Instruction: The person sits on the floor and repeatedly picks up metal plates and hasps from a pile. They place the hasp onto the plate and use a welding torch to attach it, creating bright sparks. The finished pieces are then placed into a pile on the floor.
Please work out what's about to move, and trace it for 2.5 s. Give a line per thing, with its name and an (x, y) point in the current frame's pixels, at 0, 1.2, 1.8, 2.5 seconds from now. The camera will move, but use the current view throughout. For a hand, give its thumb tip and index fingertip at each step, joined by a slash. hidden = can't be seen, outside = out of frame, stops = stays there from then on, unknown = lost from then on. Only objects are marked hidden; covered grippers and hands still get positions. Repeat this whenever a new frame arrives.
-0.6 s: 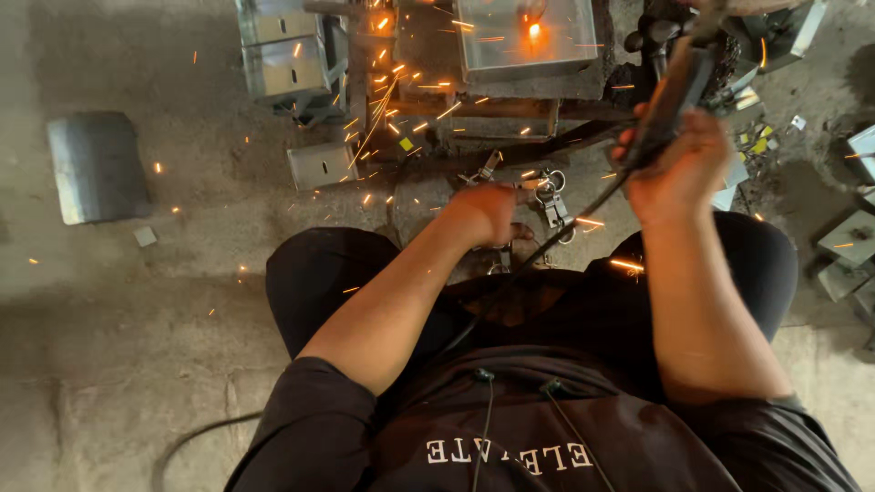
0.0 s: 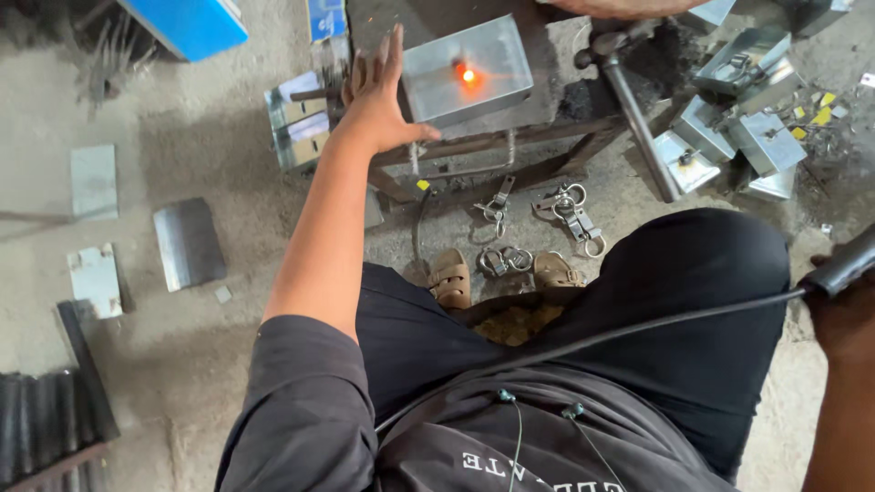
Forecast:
black welding electrode holder with cable: (848, 264) (842, 348) (842, 348) hidden
left hand: (431, 138)/(391, 31) (625, 262)/(666, 216) (346, 240)/(354, 240) (425, 286)/(416, 277)
right hand: outside/(853, 325) (858, 350)/(821, 359) (655, 198)/(652, 206) (584, 261)/(589, 255)

